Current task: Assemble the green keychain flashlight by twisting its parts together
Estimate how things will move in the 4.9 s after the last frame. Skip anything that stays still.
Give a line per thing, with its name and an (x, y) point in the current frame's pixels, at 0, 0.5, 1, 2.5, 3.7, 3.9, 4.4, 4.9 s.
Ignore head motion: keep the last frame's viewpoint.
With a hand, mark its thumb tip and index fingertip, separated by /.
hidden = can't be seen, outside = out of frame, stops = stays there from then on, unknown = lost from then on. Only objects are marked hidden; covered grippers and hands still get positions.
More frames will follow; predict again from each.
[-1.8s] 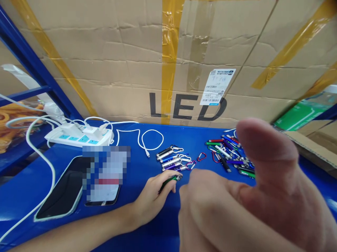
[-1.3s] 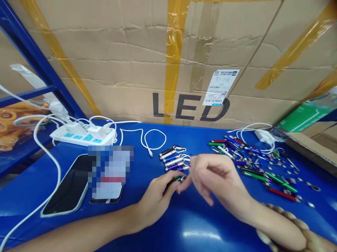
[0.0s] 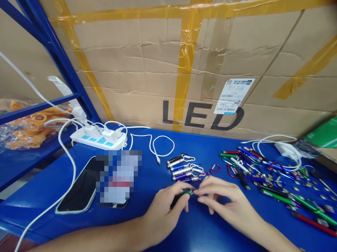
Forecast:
green keychain flashlight: (182, 193) (183, 197) (183, 197) (185, 201) (187, 203) (187, 198) (184, 193) (188, 200)
left hand: (188, 192)/(195, 195) (188, 195)/(195, 196) (187, 196)/(195, 191) (189, 205)/(193, 201) (187, 205)/(195, 201) (185, 198)/(193, 194) (181, 193)/(189, 194) (183, 200)/(192, 200)
right hand: (199, 199)/(191, 196) (195, 204)/(186, 194) (196, 198)/(191, 187) (193, 206)/(194, 207) (187, 204)/(199, 216) (190, 198)/(197, 207) (196, 200)/(190, 191) (196, 203)/(193, 205)

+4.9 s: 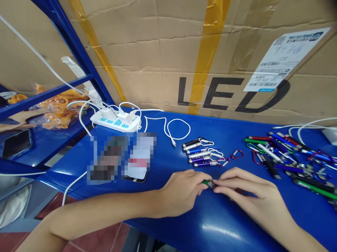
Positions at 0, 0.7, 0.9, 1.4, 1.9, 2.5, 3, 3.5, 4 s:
green keychain flashlight: (207, 183) (206, 186) (206, 186) (204, 183) (206, 184) (206, 180) (206, 182) (207, 189) (207, 188)
left hand: (202, 182)/(211, 183) (203, 185)/(207, 190) (204, 185)/(206, 191) (206, 183)/(210, 185) (209, 186)/(218, 182) (205, 180)/(214, 182) (212, 186)/(216, 187) (211, 190)/(209, 195) (207, 186)/(213, 186)
right hand: (217, 186)/(213, 188) (216, 185)/(216, 191) (214, 185)/(216, 191) (212, 183)/(217, 188) (211, 184)/(219, 194) (220, 183)/(215, 181) (224, 185)/(218, 186) (215, 188)/(217, 195) (211, 188)/(218, 195)

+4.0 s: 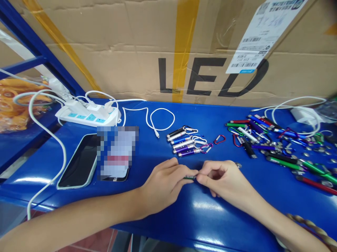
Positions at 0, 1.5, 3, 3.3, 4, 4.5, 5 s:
left hand: (189, 176)/(195, 176) (194, 178)/(199, 171) (190, 179)/(190, 184) (193, 178)/(201, 172) (190, 175)/(198, 179) (191, 180)/(189, 185) (189, 177)/(191, 181)
right hand: (193, 178)/(200, 183) (203, 177)/(198, 180) (194, 176)/(197, 180) (193, 177)/(199, 182) (206, 177)/(200, 175) (198, 178)/(199, 182) (194, 176)/(196, 179)

